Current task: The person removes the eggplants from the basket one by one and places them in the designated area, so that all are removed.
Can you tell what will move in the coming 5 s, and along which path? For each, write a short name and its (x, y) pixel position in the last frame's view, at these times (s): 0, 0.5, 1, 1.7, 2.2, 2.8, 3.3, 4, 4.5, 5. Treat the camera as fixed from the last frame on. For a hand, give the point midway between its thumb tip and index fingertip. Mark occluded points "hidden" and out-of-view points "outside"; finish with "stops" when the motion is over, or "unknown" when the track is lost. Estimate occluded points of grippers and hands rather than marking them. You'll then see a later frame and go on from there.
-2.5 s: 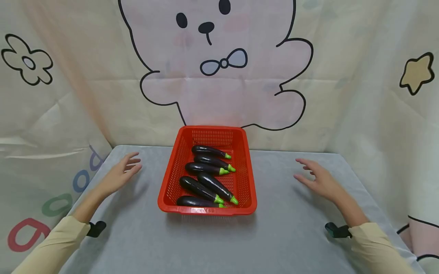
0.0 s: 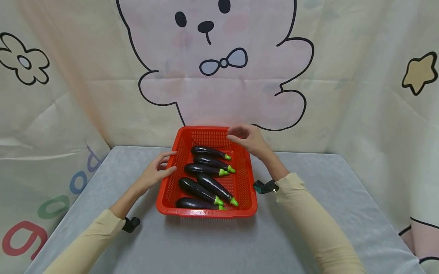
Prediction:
dark purple eggplant with green stem: (209, 151) (209, 151) (209, 151) (209, 151) (209, 151) (207, 152) (207, 151) (203, 134) (203, 124) (211, 124)
right hand: (231, 136) (223, 131) (216, 135) (212, 142) (212, 146) (210, 151) (209, 150) (208, 133) (211, 126) (220, 125)

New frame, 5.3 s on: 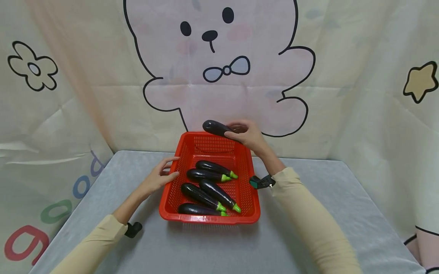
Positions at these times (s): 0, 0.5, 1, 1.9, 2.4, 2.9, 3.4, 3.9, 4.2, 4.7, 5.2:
dark purple eggplant with green stem: (220, 129) (233, 131) (248, 134) (267, 144) (270, 152) (268, 159) (265, 160) (263, 163) (261, 163) stops
right hand: (229, 130) (242, 132) (259, 135) (275, 143) (278, 152) (276, 158) (272, 161) (269, 164) stops

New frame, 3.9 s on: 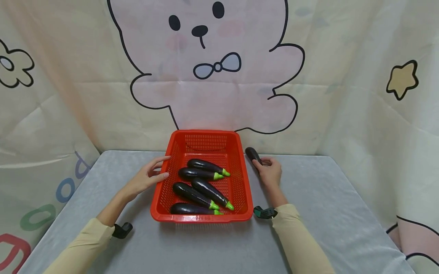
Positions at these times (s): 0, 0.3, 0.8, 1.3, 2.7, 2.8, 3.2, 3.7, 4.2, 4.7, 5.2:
right hand: (261, 161) (260, 161) (258, 161) (258, 160) (267, 144) (266, 142) (261, 136) (247, 130) (229, 129) (212, 132) (200, 140)

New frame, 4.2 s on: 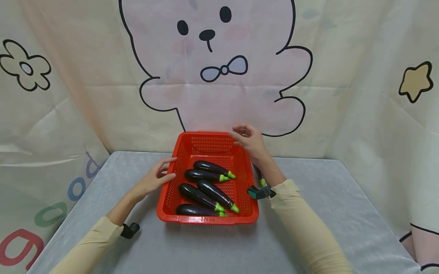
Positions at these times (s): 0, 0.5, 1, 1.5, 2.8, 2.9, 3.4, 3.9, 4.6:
dark purple eggplant with green stem: (213, 167) (213, 167) (213, 167) (213, 167) (211, 164) (210, 163) (210, 157) (211, 153) (214, 149)
right hand: (235, 131) (218, 135) (206, 142) (199, 154) (199, 159) (198, 158) (198, 148) (201, 143) (206, 137)

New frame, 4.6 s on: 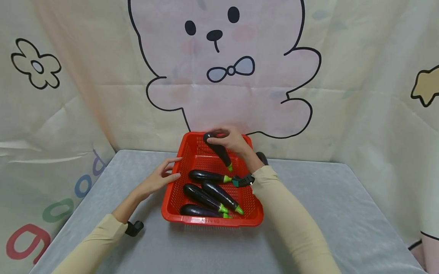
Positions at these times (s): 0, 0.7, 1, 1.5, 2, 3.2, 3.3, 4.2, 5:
dark purple eggplant with green stem: (219, 150) (224, 145) (230, 145) (238, 141) (256, 139) (286, 160) (288, 162) (290, 167) (281, 165)
right hand: (211, 137) (219, 131) (226, 129) (237, 125) (256, 121) (289, 141) (291, 144) (292, 148) (284, 149)

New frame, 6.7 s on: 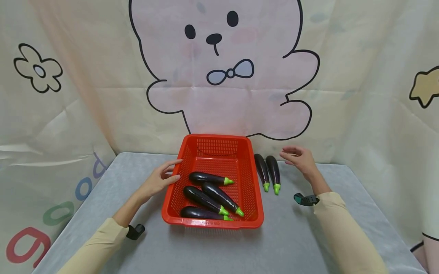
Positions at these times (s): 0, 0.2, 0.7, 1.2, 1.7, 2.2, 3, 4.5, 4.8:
right hand: (286, 151) (284, 150) (276, 149) (263, 150) (248, 150) (230, 149) (212, 151) (206, 175) (205, 177)

